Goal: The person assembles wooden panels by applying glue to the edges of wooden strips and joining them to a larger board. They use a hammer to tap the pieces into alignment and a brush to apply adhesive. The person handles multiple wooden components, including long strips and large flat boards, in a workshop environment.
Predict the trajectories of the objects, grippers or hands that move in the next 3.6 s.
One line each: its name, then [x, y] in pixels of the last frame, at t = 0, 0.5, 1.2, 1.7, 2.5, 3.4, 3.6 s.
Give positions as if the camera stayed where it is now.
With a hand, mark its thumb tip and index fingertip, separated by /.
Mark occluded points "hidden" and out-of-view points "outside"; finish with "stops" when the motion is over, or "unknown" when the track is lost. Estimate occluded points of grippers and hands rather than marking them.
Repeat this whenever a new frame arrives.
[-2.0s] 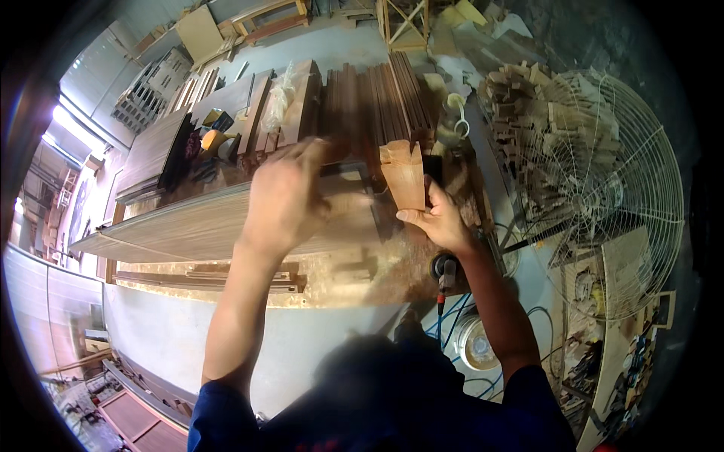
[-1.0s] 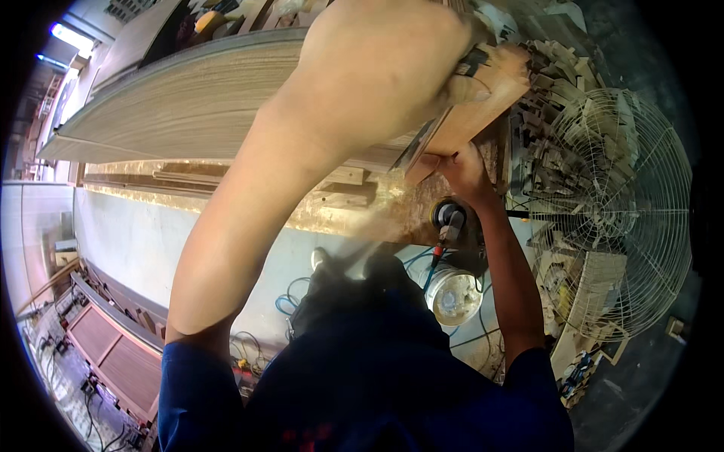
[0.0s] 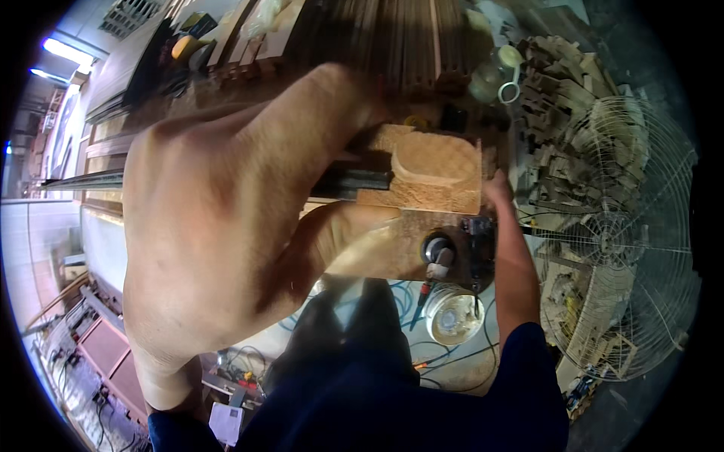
short wooden rail with tenon: [430, 175] [421, 204] [369, 252] [363, 227] [32, 328] hidden hidden
wooden-handled hammer: hidden [457, 231] [408, 236] [418, 231] hidden hidden hidden
left hand: [416, 213]/[389, 103] [344, 161]/[351, 99] [397, 168]/[347, 89] [337, 153]/[331, 82] [40, 302]/[29, 294] unknown
right hand: [484, 181]/[496, 176] [438, 242]/[435, 258] [407, 238]/[407, 253] [408, 243]/[409, 259] [185, 283]/[187, 265] [133, 239]/[138, 230] [156, 297]/[163, 291]

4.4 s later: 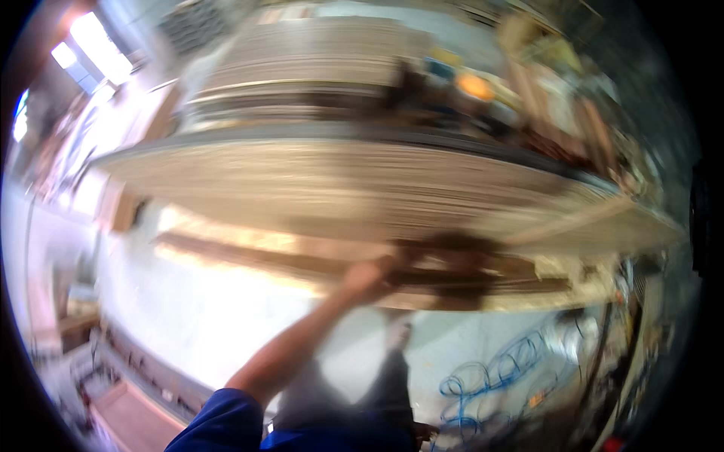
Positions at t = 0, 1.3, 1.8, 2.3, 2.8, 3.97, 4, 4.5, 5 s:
wooden-handled hammer: hidden [285, 385] [213, 346] [182, 238] [202, 233] [183, 227] [179, 228] [203, 223] [204, 279]
left hand: [396, 283]/[392, 274] [137, 187]/[136, 177] [156, 195]/[157, 178] [156, 166]/[159, 145] [157, 164]/[159, 142] [173, 172]/[173, 154] [174, 173]/[173, 153] [180, 179]/[179, 155] [177, 193]/[178, 192]
right hand: [382, 398]/[388, 396] [272, 387]/[277, 392] [200, 343]/[201, 351] [174, 256]/[181, 255] [191, 240]/[202, 242] [181, 228]/[199, 225] [182, 229]/[200, 226] [197, 234]/[208, 236] [207, 296]/[212, 287]

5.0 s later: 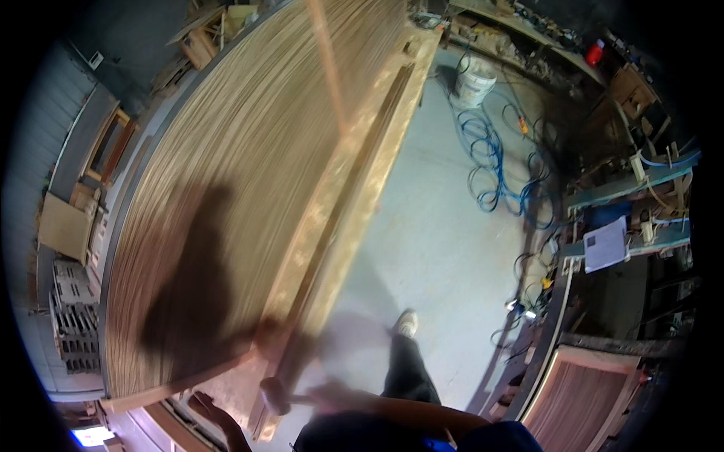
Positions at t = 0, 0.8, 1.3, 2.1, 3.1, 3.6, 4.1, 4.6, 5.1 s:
wooden-handled hammer: [296, 399] [468, 88] [441, 17] [415, 10] hidden hidden hidden hidden hidden
blue glue cup: hidden hidden hidden [374, 23] [460, 50] [453, 76] [448, 89] [437, 89] [435, 92]
red-handled glue brush: hidden hidden hidden [361, 20] [454, 40] [461, 49] [446, 49] [442, 46] [445, 42]
left hand: [201, 388]/[202, 389] [437, 32]/[446, 37] outside outside [462, 25]/[446, 24] [458, 44]/[441, 43] [451, 57]/[436, 57] [441, 65]/[427, 64] [435, 70]/[423, 68]
right hand: [317, 404]/[308, 395] [467, 104]/[472, 105] [449, 26]/[449, 25] [393, 22]/[385, 19] [460, 14]/[448, 9] [455, 20]/[452, 18] [444, 17]/[444, 18] stops

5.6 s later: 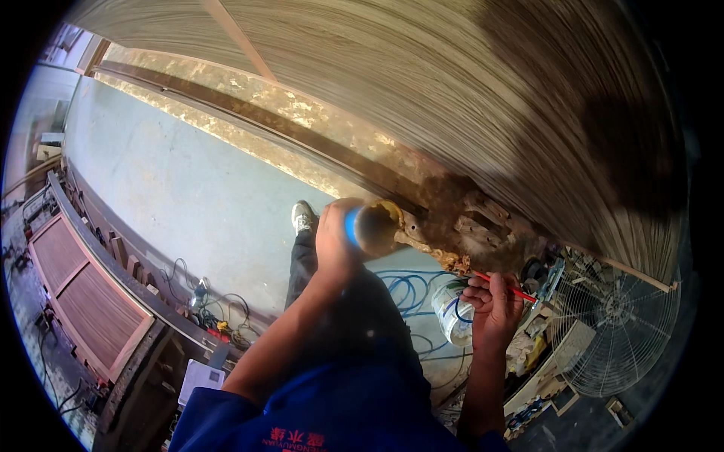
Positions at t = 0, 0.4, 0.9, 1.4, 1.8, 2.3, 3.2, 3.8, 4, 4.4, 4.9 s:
blue glue cup: [373, 228] [371, 223] [326, 253] [323, 258] [320, 258] [326, 257] [338, 264] [339, 263] [346, 255] [416, 258] [467, 235]
red-handled glue brush: [469, 272] [469, 290] [463, 231] [448, 226] [451, 244] [444, 257] [443, 247] [443, 253] [448, 254] [454, 295] [533, 323]
left hand: [379, 233]/[360, 205] [388, 237]/[363, 208] [346, 255]/[325, 234] [341, 262]/[318, 240] [338, 260]/[317, 240] [348, 260]/[327, 239] [360, 271]/[343, 250] [364, 272]/[345, 246] [371, 269]/[353, 237] [434, 270]/[442, 226] [511, 273]/[522, 234]
right hand: [496, 276]/[491, 273] [500, 294]/[497, 288] [473, 231]/[472, 231] [451, 226]/[452, 223] [456, 247]/[456, 242] [452, 262]/[451, 255] [456, 249]/[457, 245] [453, 257]/[456, 251] [461, 257]/[464, 253] [491, 303]/[490, 301] [574, 348]/[571, 344]

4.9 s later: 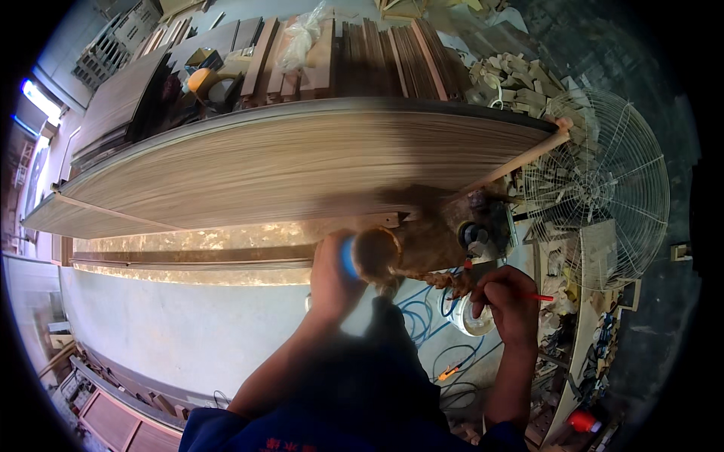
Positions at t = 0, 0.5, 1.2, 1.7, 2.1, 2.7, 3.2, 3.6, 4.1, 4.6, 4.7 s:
blue glue cup: [369, 254] [429, 247] [442, 241] [444, 243] [458, 253] [451, 263] [455, 261] [457, 257] [454, 256] [447, 257] [419, 266]
red-handled glue brush: [469, 285] [605, 190] [592, 133] [605, 148] [607, 157] [608, 166] [607, 169] [617, 156] [601, 128] [611, 204] [541, 265]
left hand: [378, 265]/[354, 235] [445, 253]/[422, 229] [462, 249]/[438, 227] [463, 256]/[436, 228] [478, 262]/[449, 235] [467, 272]/[444, 248] [477, 270]/[452, 244] [475, 266]/[450, 236] [468, 267]/[442, 241] [464, 267]/[433, 234] [436, 278]/[401, 243]
right hand: [493, 286]/[486, 285] [620, 202]/[614, 194] [612, 137]/[605, 132] [627, 153]/[623, 147] [628, 158]/[622, 158] [628, 160]/[623, 157] [629, 167]/[626, 165] [633, 159]/[629, 156] [620, 123]/[614, 124] [626, 207]/[626, 197] [553, 274]/[554, 254]

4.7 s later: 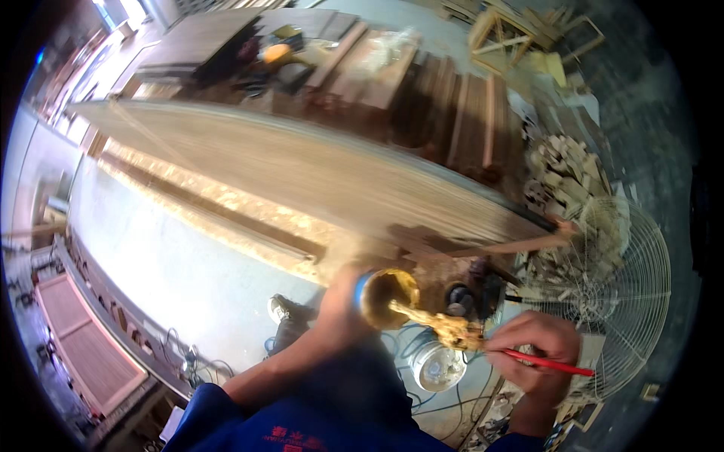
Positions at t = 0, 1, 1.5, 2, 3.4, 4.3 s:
blue glue cup: [385, 298] [129, 202] [132, 183] [133, 181] [116, 193] [130, 197]
red-handled glue brush: [481, 342] [121, 194] [142, 69] [136, 76] [89, 92] [71, 86]
left hand: [396, 315]/[378, 272] [134, 213]/[120, 196] [136, 189]/[133, 174] [136, 184]/[140, 169] [118, 197]/[122, 184] [131, 206]/[133, 183]
right hand: [489, 356]/[496, 338] [118, 191]/[122, 188] [138, 56]/[143, 56] [132, 67]/[137, 64] [83, 88]/[84, 85] [68, 87]/[70, 82]

